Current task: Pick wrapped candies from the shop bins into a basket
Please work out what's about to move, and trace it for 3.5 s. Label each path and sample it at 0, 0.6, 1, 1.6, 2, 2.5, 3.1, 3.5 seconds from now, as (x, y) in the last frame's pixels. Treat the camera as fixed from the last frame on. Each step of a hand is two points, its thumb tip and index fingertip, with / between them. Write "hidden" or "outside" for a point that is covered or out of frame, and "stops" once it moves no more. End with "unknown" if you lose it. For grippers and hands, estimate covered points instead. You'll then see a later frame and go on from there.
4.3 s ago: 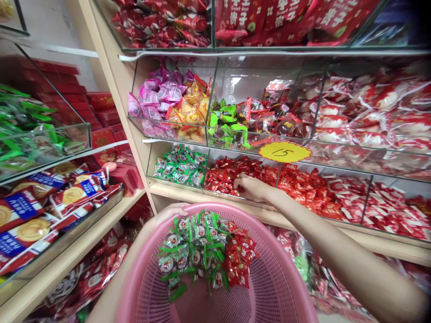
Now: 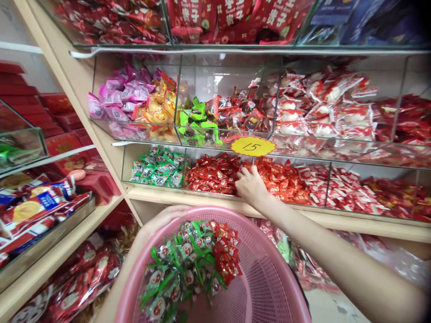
pink plastic basket: (212, 278) (215, 273) (218, 265) (212, 268) (211, 272) (208, 272) stops
small red wrapped candy: hidden hidden (237, 184) (222, 214) (195, 215) (196, 213) (229, 219) (224, 220)
left hand: (183, 204)/(187, 203) (184, 203)/(188, 206) (188, 214)/(190, 208) (190, 211)/(196, 207) (188, 219)/(193, 213) (188, 218)/(195, 211) stops
right hand: (238, 184)/(239, 188) (242, 187)/(238, 192) (243, 184)/(233, 184) (231, 208)/(230, 202) (202, 205)/(202, 203) (195, 214)/(194, 213) (228, 220)/(227, 222) (225, 219)/(223, 214)

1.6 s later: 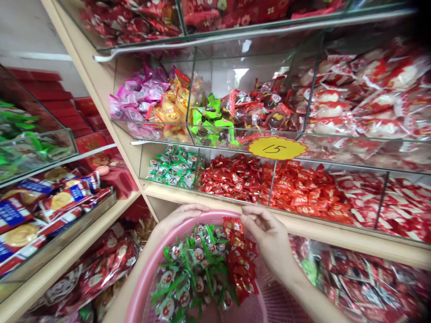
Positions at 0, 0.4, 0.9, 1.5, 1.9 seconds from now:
small red wrapped candy: (233, 223) (204, 219) (206, 217) (241, 228) (236, 228)
right hand: (244, 217)/(243, 211) (212, 211)/(212, 208) (204, 219)/(204, 217) (241, 229)/(240, 231) (237, 227)/(236, 221)

